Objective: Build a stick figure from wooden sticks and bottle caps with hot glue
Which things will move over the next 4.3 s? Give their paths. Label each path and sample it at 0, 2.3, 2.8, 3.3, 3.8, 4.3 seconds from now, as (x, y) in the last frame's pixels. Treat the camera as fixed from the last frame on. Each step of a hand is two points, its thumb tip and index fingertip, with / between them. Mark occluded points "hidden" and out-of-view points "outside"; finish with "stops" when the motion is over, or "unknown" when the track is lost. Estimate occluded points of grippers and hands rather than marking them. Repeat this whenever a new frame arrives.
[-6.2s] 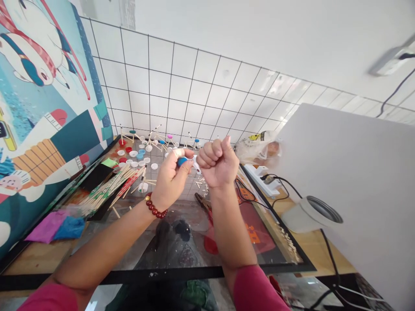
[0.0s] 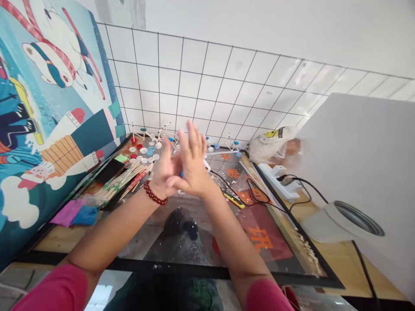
small blue clay piece: (182, 174) hidden hidden hidden (178, 165) (192, 152)
right hand: (155, 184)/(176, 127) (182, 163)/(195, 125) (178, 156)/(199, 125) (180, 161)/(196, 125) (178, 172)/(171, 158) (188, 153)/(186, 149)

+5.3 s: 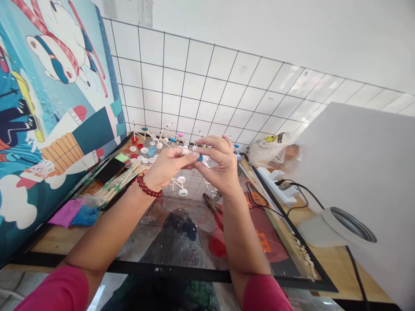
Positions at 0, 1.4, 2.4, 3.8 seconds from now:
left hand: (202, 154)/(197, 161) (199, 165)/(197, 156) (194, 149)/(196, 155) (199, 158)/(193, 158)

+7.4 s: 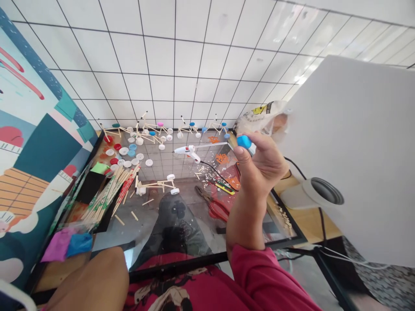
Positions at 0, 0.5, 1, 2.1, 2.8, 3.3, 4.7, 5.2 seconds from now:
small blue clay piece: (244, 143) (249, 142) (223, 166) (174, 173) (175, 174) (176, 171) (174, 176) (173, 180)
right hand: (235, 147)/(242, 136) (240, 147)/(246, 137) (215, 172)/(221, 159) (174, 177)/(170, 170) (174, 179)/(170, 171) (175, 177)/(173, 170) (175, 179)/(175, 175) (176, 180)/(173, 178)

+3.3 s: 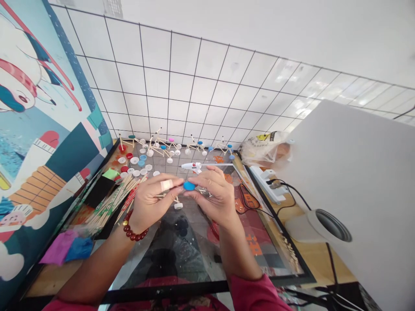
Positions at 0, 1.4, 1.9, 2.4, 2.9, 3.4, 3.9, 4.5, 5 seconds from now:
small blue clay piece: (189, 186) (187, 190) (186, 193) (184, 185) (181, 189) (181, 189) (182, 188) (182, 190) (184, 187)
left hand: (181, 189)/(187, 183) (183, 193)/(190, 184) (181, 195)/(186, 190) (186, 191)/(187, 180) (188, 192)/(186, 195) (188, 192)/(185, 194) (187, 190)/(183, 195) (188, 196)/(187, 192) (181, 192)/(180, 186)
right hand: (187, 191)/(187, 184) (187, 193)/(188, 189) (187, 194)/(186, 191) (186, 187)/(185, 185) (186, 188)/(180, 187) (185, 188)/(180, 186) (183, 190)/(179, 184) (183, 191)/(178, 187) (181, 195)/(179, 181)

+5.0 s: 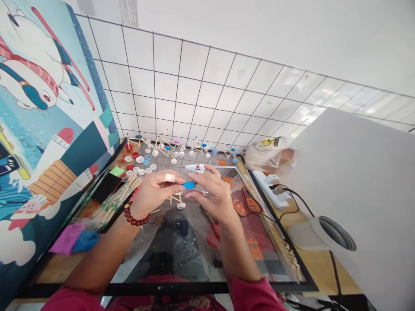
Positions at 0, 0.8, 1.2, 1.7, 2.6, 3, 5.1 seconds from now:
small blue clay piece: (189, 185) (189, 185) (191, 181) (190, 181) (201, 173) (200, 174) (210, 224)
left hand: (187, 189)/(185, 184) (185, 188)/(187, 183) (186, 185)/(188, 176) (185, 184)/(187, 174) (190, 191)/(190, 169) (199, 203)/(197, 173) (210, 220)/(213, 225)
right hand: (187, 192)/(185, 179) (190, 188)/(186, 181) (191, 184)/(190, 178) (189, 184)/(190, 180) (198, 178)/(199, 171) (196, 180)/(199, 173) unknown

